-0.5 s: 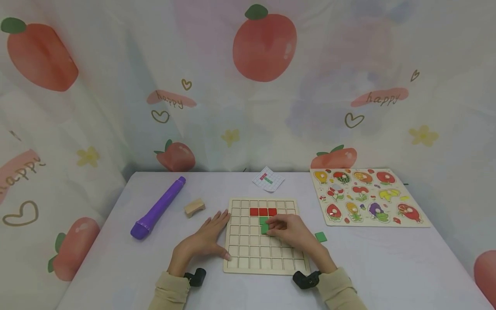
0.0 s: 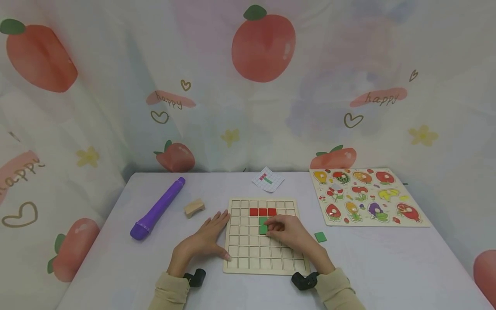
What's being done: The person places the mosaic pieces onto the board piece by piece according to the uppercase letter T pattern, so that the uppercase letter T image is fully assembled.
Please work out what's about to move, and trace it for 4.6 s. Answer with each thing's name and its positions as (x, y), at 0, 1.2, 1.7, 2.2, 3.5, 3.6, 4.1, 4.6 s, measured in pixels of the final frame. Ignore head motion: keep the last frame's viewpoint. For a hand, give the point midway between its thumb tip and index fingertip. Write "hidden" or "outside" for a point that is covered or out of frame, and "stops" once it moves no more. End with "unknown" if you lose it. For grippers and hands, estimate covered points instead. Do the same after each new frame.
green square mosaic tile: (320, 237) (320, 237) hidden hidden (319, 237) (318, 238) (308, 235) (284, 235)
right hand: (274, 229) (288, 228) (303, 231) (315, 234) (326, 237) (325, 238) (315, 235) (293, 235)

